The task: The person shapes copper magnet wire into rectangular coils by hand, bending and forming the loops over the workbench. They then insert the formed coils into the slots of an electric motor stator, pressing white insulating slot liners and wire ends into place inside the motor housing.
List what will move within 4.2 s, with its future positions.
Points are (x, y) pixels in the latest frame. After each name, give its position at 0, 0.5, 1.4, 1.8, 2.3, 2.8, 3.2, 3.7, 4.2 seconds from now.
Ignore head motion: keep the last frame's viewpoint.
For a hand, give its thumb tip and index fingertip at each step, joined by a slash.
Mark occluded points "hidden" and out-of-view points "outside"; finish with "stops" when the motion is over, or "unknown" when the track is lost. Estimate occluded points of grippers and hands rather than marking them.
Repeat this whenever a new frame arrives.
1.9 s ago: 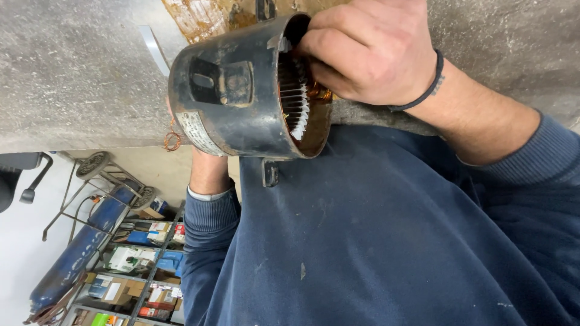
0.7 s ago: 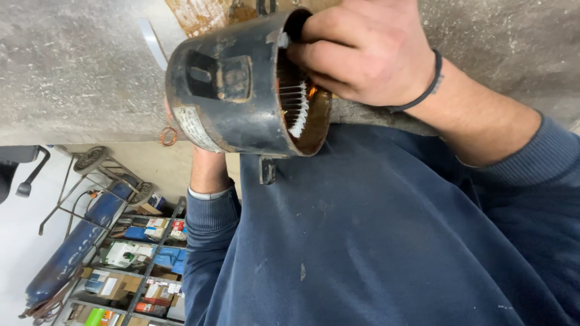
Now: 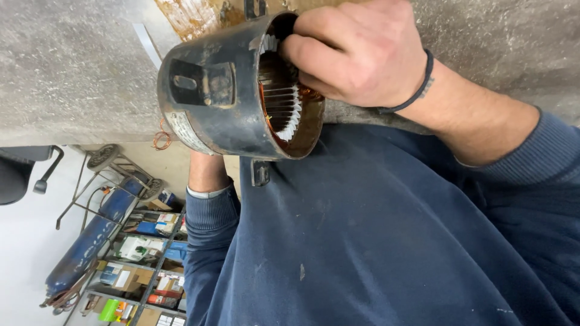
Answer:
black motor stator housing with copper windings: (240, 88) (234, 88) (207, 103) (194, 96) (228, 132) stops
white insulating strip: (147, 45) (147, 45) (147, 45) (147, 45) (216, 109) (273, 162) (274, 163) (307, 161) (312, 187)
left hand: (181, 81)/(194, 58) (180, 60)/(183, 49) (173, 38)/(172, 12) (132, 24)/(145, 2) (207, 149)/(154, 115) (248, 200)/(247, 197) (278, 193)/(275, 189) (276, 212)/(267, 210) (267, 231)/(257, 234)
right hand: (306, 46)/(300, 39) (304, 53)/(294, 43) (270, 26)/outside outside (493, 91)/(498, 66) (290, 236)/(276, 212) (289, 203)/(281, 203) (294, 197)/(294, 203) (296, 217)/(296, 223)

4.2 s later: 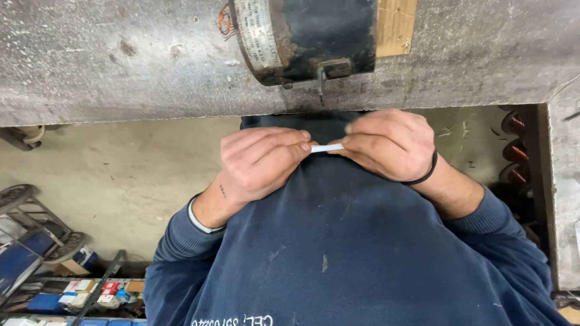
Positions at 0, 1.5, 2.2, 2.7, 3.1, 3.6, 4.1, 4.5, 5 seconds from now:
black motor stator housing with copper windings: (304, 27) (304, 27) (304, 27) (304, 27) (304, 27) (304, 27) (304, 27) outside outside
white insulating strip: (326, 148) (322, 133) (333, 128) (336, 137) (332, 138) (329, 134) (362, 48) (334, 32) (332, 33)
left hand: (312, 146)/(305, 145) (327, 144)/(326, 127) (326, 134)/(321, 124) (327, 143)/(320, 134) (318, 143)/(306, 135) (334, 135)/(332, 120) (255, 102)/(250, 99) (331, 82)/(319, 76) (329, 75)/(320, 73)
right hand: (333, 145)/(342, 138) (336, 140)/(344, 125) (333, 126)/(339, 120) (341, 137)/(355, 132) (338, 145)/(358, 124) (341, 137)/(348, 123) (407, 60)/(412, 44) (393, 33)/(390, 15) (375, 32)/(373, 22)

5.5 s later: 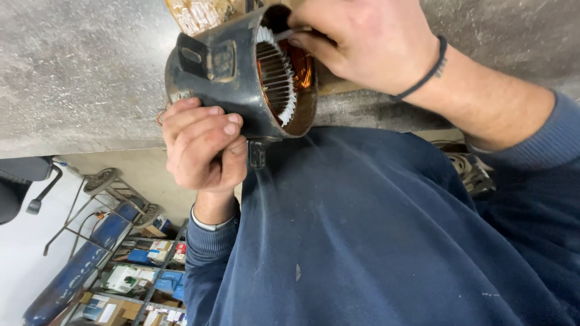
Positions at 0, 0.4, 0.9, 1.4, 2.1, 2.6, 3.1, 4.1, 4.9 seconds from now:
black motor stator housing with copper windings: (241, 74) (241, 73) (238, 72) (235, 67) (252, 39) (264, 21) (274, 43) (286, 34) (246, 39)
brown cardboard sheet: (222, 11) (222, 11) (222, 11) (222, 11) (268, 54) (294, 78) (294, 78) (294, 78) (278, 81)
right hand: (296, 42)/(301, 30) (290, 38)/(290, 24) (288, 31)/(287, 26) (281, 40)/(295, 22) (292, 98)/(300, 82) (302, 55)/(295, 44) (297, 40)/(294, 27) (306, 18)/(302, 21) (291, 43)/(281, 39)

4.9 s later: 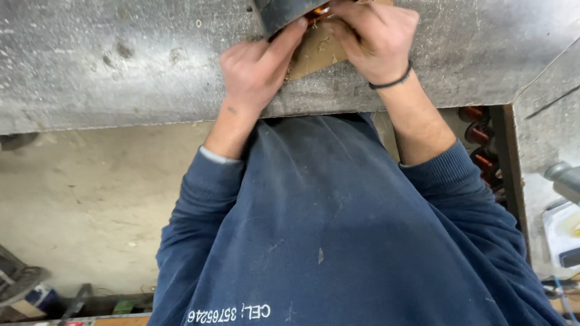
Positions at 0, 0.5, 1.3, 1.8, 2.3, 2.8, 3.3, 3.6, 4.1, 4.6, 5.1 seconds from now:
black motor stator housing with copper windings: (290, 7) outside (352, 20) (312, 1) (318, 2) (315, 9) (320, 22) (319, 22) (319, 1) (347, 13) (317, 15)
brown cardboard sheet: (317, 50) (335, 36) (270, 7) (297, 38) (308, 47) (308, 47) (308, 47) (308, 47) (308, 47) (286, 37) outside
left hand: (292, 40)/(293, 30) outside (252, 25)/outside (255, 17)/outside (290, 30)/(295, 4) (297, 20)/(295, 4) (301, 16)/(291, 13) (290, 16)/(291, 12) (269, 44)/(266, 24) (284, 44)/outside (292, 16)/outside
right hand: (335, 22)/(339, 12) outside (427, 57)/outside (420, 41)/(422, 22) (334, 33)/(336, 14) (331, 33)/(333, 20) (349, 30)/(344, 34) (351, 35)/(343, 33) (413, 26)/(407, 20) unknown

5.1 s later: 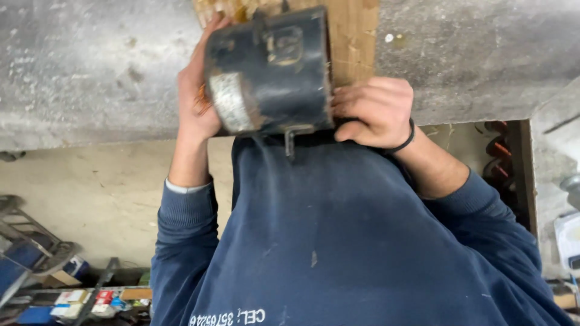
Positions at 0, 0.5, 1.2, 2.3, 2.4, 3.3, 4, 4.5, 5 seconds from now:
black motor stator housing with copper windings: (269, 72) (261, 81) (262, 87) (263, 81) (264, 80) (264, 81) (264, 87) (264, 83) (255, 77)
brown cardboard sheet: (340, 32) (294, 2) stops
left hand: (248, 75)/(228, 26) (240, 104)/(232, 90) (224, 62)/(225, 57) (223, 47)/(227, 42) (222, 50)/(228, 39) (235, 67)/(233, 47) (232, 65)/(236, 49) (239, 51)/(235, 43) (241, 54)/(226, 44)
right hand: (334, 119)/(344, 104) (319, 73)/(328, 62) (315, 73)/(336, 58) (313, 47)/(312, 33) (314, 63)/(314, 33) (314, 93)/(316, 64) (314, 75)/(319, 54) (315, 62)/(320, 44) (308, 81)/(316, 66)

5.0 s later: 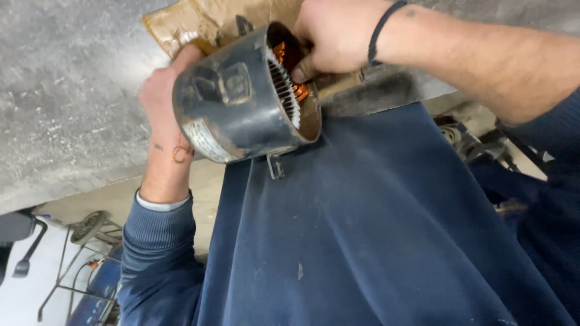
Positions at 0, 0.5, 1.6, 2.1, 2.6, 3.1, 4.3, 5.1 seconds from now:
black motor stator housing with copper windings: (246, 95) (249, 97) (245, 88) (243, 93) (246, 91) (241, 91) (260, 103) (254, 92)
left hand: (222, 79)/(205, 74) (211, 78)/(208, 67) (212, 93)/(215, 72) (243, 130)/(223, 111) (252, 127)/(225, 97) (221, 126)/(206, 107) (215, 94)/(216, 88) (204, 60)/(212, 49)
right hand: (299, 83)/(306, 61) (297, 58)/(296, 41) (300, 63)/(299, 53) (312, 103)/(311, 90) (309, 103)/(299, 84) (304, 77)/(320, 86) (310, 74)/(306, 50) (298, 43)/(296, 24)

